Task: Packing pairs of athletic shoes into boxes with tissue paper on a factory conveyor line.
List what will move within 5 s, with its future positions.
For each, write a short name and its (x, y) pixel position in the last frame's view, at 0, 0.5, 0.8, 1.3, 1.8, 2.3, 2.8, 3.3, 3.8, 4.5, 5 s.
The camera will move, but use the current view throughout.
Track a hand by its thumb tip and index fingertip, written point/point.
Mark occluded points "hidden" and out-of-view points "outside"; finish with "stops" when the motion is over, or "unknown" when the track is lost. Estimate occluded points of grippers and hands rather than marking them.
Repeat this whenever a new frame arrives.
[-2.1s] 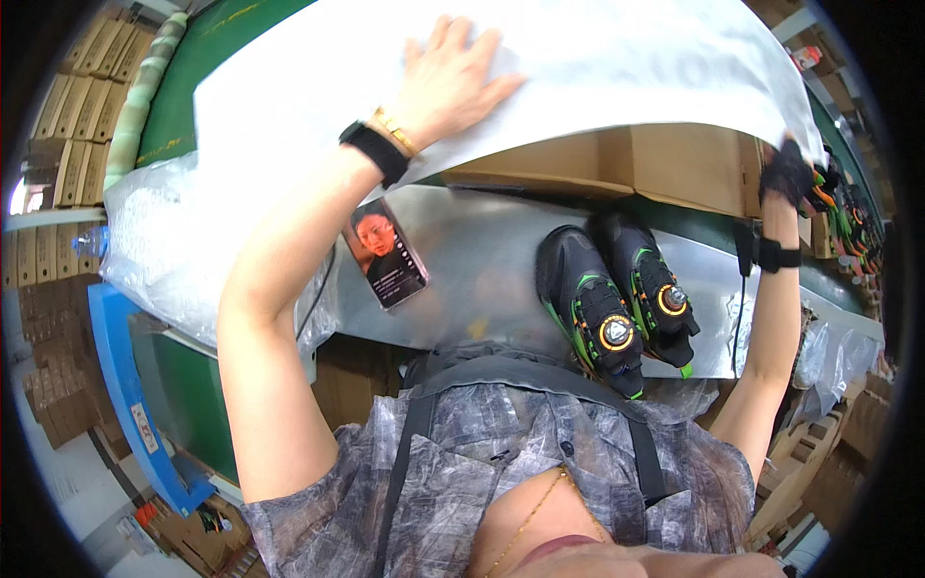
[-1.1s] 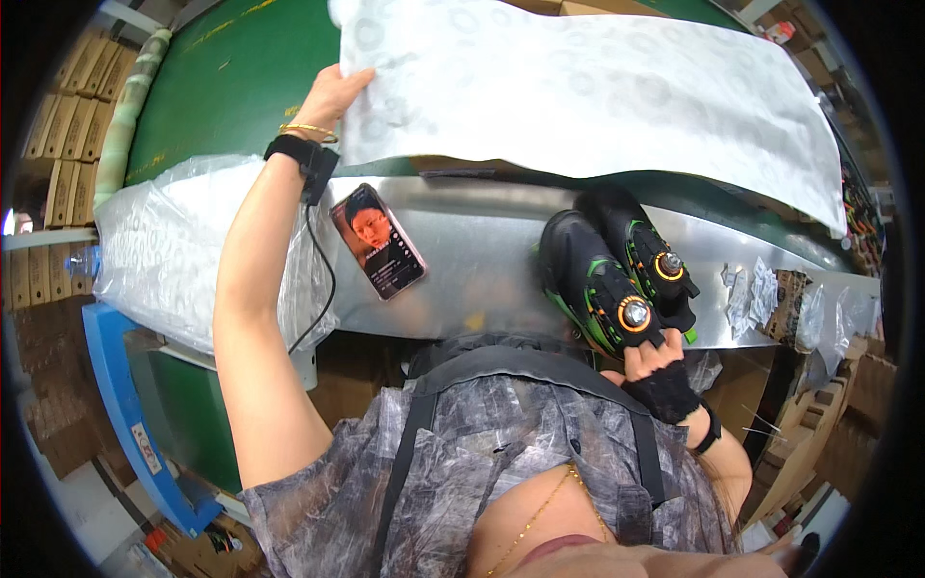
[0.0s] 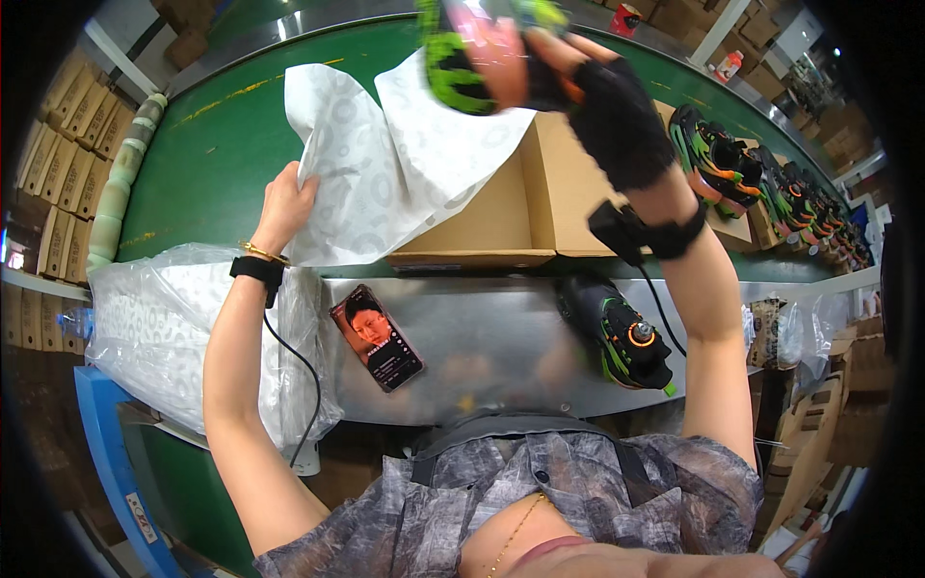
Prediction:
white patterned tissue sheet: (419, 152) (441, 120) (456, 130) (422, 158) (439, 112) (447, 147) (424, 173) (430, 147) (520, 123) (520, 123) (384, 153)
black and green athletic shoe: (491, 43) (625, 152) (648, 167) (459, 172) (406, 209) hidden hidden hidden hidden hidden hidden
black and green athletic shoe: (617, 332) (617, 332) (617, 332) (617, 332) (617, 332) (617, 332) (543, 374) (391, 306) (435, 165) hidden hidden
brown cardboard shoebox: (484, 210) (484, 210) (484, 210) (484, 210) (484, 210) (484, 210) (484, 210) (484, 210) (484, 210) (484, 155) (437, 139)
left hand: (314, 178)/(309, 174) (273, 181)/(270, 176) (282, 165)/(276, 162) (273, 154)/(268, 151) (421, 124)/(431, 112) (455, 210)/(440, 191) (500, 403)/(506, 329) (364, 402)/(350, 346) (439, 160)/(454, 185) (289, 195)/(305, 194) (468, 201)/(472, 161)
right hand: (545, 50)/(524, 45) (630, 197)/(644, 140) (684, 230)/(679, 183) (457, 188)/(480, 188) (427, 218)/(424, 193) (626, 333)/(646, 262) (591, 403)/(563, 351) (458, 107)/(472, 100) (560, 318)/(556, 302) (552, 170)/(557, 127) (545, 182)/(535, 137)

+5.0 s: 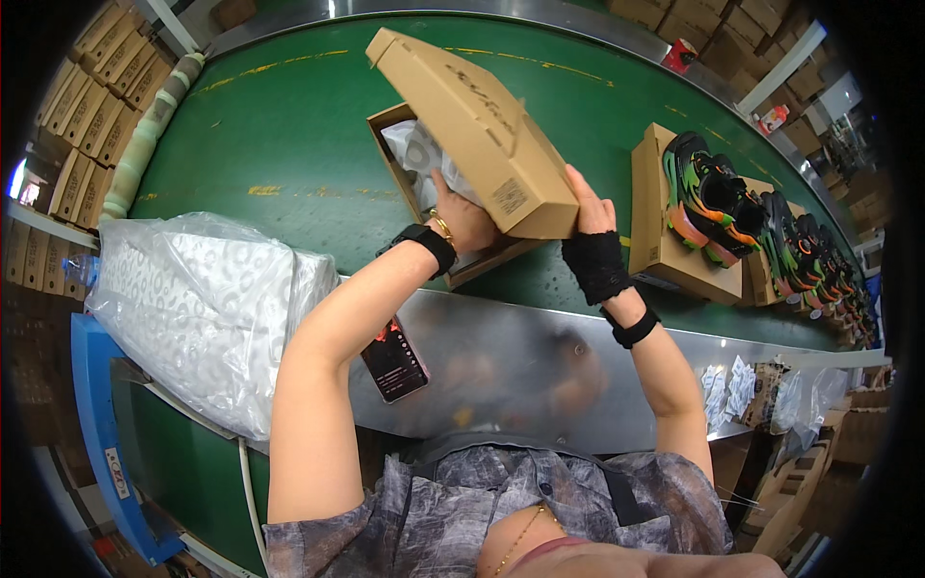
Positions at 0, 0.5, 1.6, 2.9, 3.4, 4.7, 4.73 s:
brown cardboard shoebox: (477, 152) (476, 173) (298, 187) hidden hidden hidden hidden
black and green athletic shoe: (697, 192) (697, 192) (691, 196) (545, 416) stops
black and green athletic shoe: (736, 214) (736, 214) (728, 213) (565, 362) (557, 353) stops
brown cardboard shoebox: (682, 231) (682, 231) (682, 231) (682, 231) (651, 246) (586, 238) (586, 238)
small white sachet: hidden hidden hidden hidden hidden (603, 257) (506, 251)
left hand: (497, 218)/(509, 179) (396, 190)/(408, 206) (211, 285)/(209, 258) (587, 369)/(569, 346) (593, 319)/(596, 259) (440, 305)/(428, 266) (438, 307)/(427, 269)
right hand: (578, 214)/(576, 168) (541, 228)/(513, 202) (720, 210)/(724, 199) (644, 305)/(648, 285) (675, 288)/(705, 255) (644, 293)/(652, 265) (624, 296)/(630, 265)

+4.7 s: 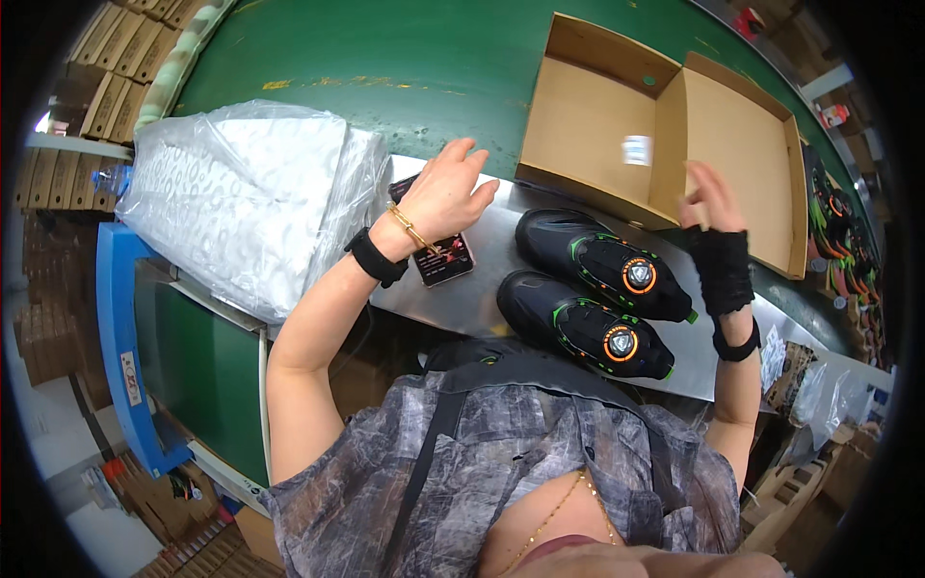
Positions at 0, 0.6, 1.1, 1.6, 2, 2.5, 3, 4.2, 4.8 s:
brown cardboard shoebox: (647, 137) (639, 136) (629, 133) (631, 131) (623, 129) (615, 138) (617, 133) (636, 186) (636, 186)
white patterned tissue sheet: hidden hidden hidden hidden hidden hidden hidden outside (703, 125)
left hand: (489, 185)/(480, 147) (282, 194)/(265, 184) (307, 199)/(259, 186) (302, 182)/(258, 181) unknown
right hand: (681, 205)/(689, 174) (655, 227)/(644, 193) (640, 209)/(627, 194) (631, 208)/(617, 189) (624, 204)/(611, 188) (616, 203)/(600, 182) (613, 187)/(603, 172) (652, 113)/(643, 93) (811, 270)/(802, 276)

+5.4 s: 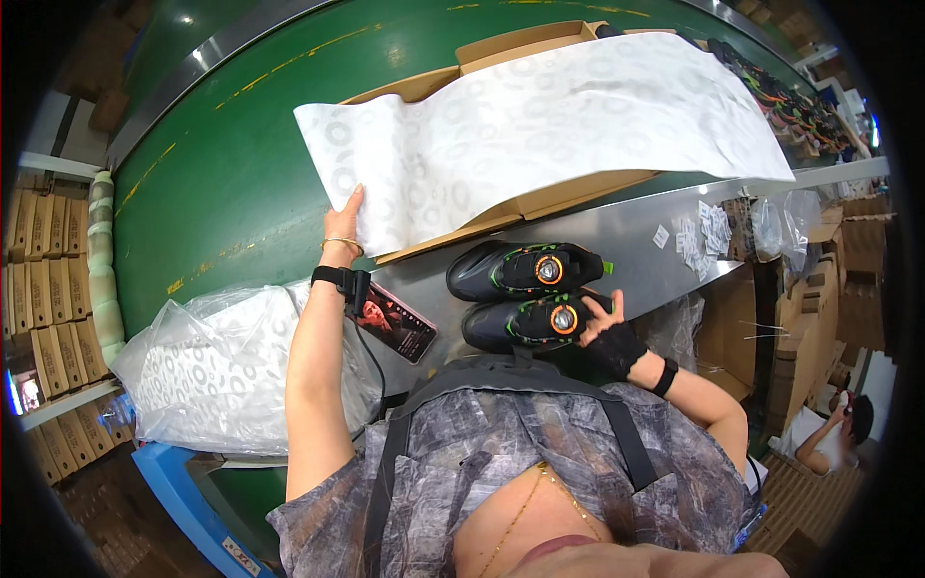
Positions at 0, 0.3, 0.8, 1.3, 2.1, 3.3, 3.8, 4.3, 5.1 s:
black and green athletic shoe: (532, 322) (455, 207) (456, 133) hidden hidden hidden hidden hidden hidden
black and green athletic shoe: (526, 270) (526, 270) (526, 270) (526, 270) (503, 222) (394, 146) hidden hidden hidden
brown cardboard shoebox: (520, 205) (520, 205) (520, 205) (520, 205) (520, 205) (476, 130) (428, 162) (427, 161) (199, 284)
white patterned tissue sheet: (542, 130) (512, 113) (497, 131) (440, 131) (422, 132) (420, 131) hidden hidden hidden
black and green athletic shoe: (628, 78) (628, 78) (628, 78) (628, 78) (628, 78) (628, 78) (628, 78) (628, 78) (558, 88)
black and green athletic shoe: (660, 75) (660, 75) (660, 75) (660, 75) (660, 75) (660, 75) (660, 75) (660, 75) (598, 67)
left hand: (361, 188)/(361, 192) (337, 190)/(334, 190) (308, 191)/(307, 192) (379, 174)/(373, 167) (465, 289)/(442, 218) (467, 177)/(466, 165) (329, 219)/(346, 221) (382, 208)/(377, 214) (198, 405)/(197, 379)
right hand: (575, 341)/(584, 330) (539, 233)/(535, 248) (490, 153)/(493, 172) (459, 185)/(475, 167) (489, 254)/(467, 200) (511, 231)/(519, 222) (496, 226)/(473, 204) (495, 232)/(475, 211) (601, 113)/(609, 103)

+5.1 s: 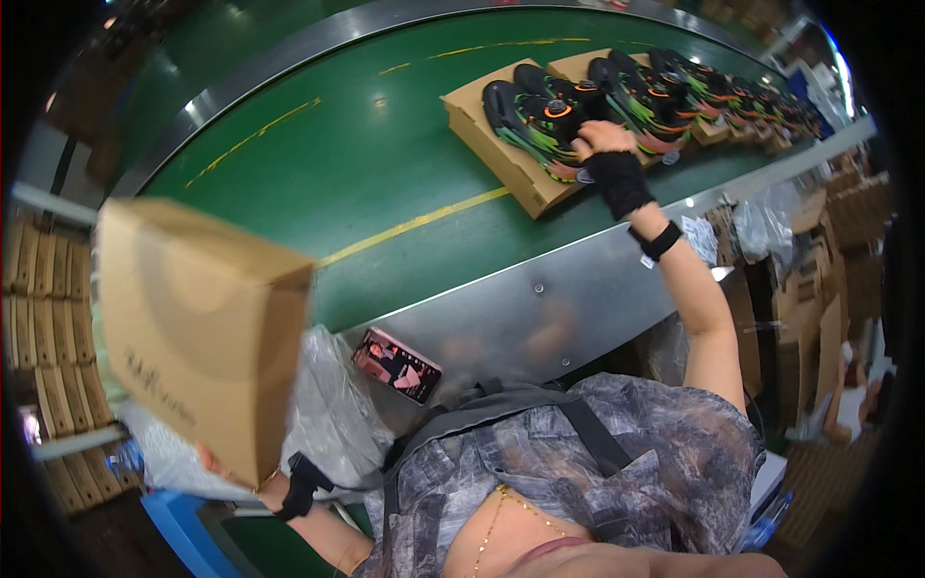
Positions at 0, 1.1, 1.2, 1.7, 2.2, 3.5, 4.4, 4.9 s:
black and green athletic shoe: (532, 130) (532, 345) (532, 345) (532, 345) (532, 345) (532, 345) (532, 345) (527, 352)
black and green athletic shoe: (567, 104) (509, 296) (517, 298) stops
brown cardboard shoebox: (503, 144) (503, 144) (503, 144) (494, 151) (483, 196) (412, 237) stops
white patterned tissue sheet: hidden hidden hidden hidden hidden (246, 430) (461, 157) (498, 170)
smartphone with lit screen: (396, 366) (379, 377) (375, 386) (378, 378) stops
left hand: (211, 446)/(209, 422) (419, 391)/(359, 403) (418, 394)/(359, 407) (453, 313)/(404, 292) (449, 299)/(418, 279) (194, 439)/(200, 442) (340, 251)/(310, 241) (315, 249)/(318, 253)
right hand: (571, 149)/(577, 138) (568, 308)/(568, 299) (554, 278)/(555, 268) (519, 193)/(502, 171) (659, 227)/(661, 223) (480, 272)/(463, 234) (673, 149)/(664, 136) (585, 349)/(593, 338)

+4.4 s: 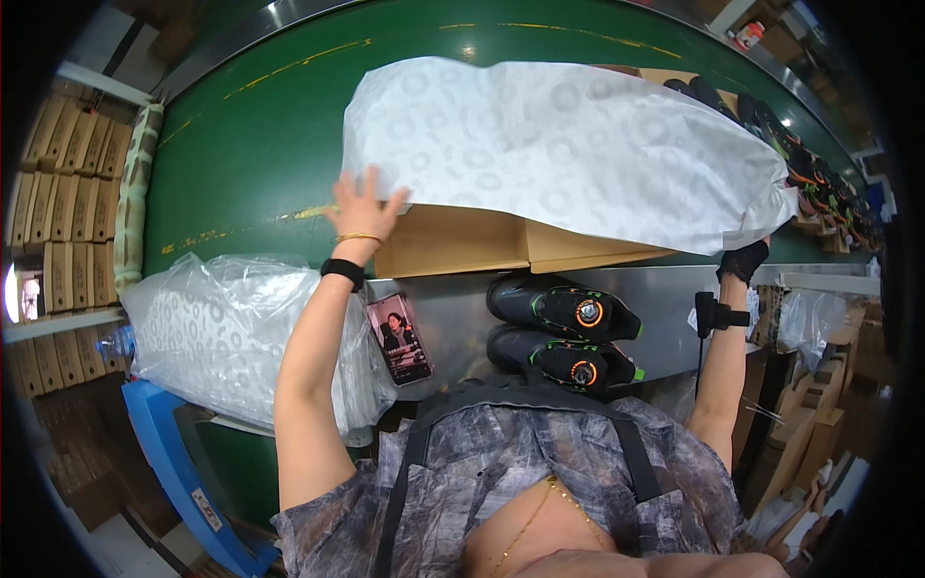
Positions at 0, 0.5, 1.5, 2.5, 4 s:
black and green athletic shoe: (564, 360) (556, 362) (425, 255) hidden hidden
black and green athletic shoe: (564, 306) (564, 306) (564, 306) (453, 217) hidden
brown cardboard shoebox: (513, 238) (513, 238) (513, 238) (513, 238) (458, 185)
white patterned tissue sheet: (564, 144) (595, 172) (494, 146) (484, 129) hidden
left hand: (399, 196)/(368, 174) (372, 185)/(372, 188) (450, 204)/(439, 174) (421, 299)/(419, 269) (348, 219)/(375, 209)
right hand: (762, 221)/(758, 203) (609, 378)/(619, 369) (453, 229)/(455, 210) (516, 318)/(510, 292) (537, 243)/(518, 217)

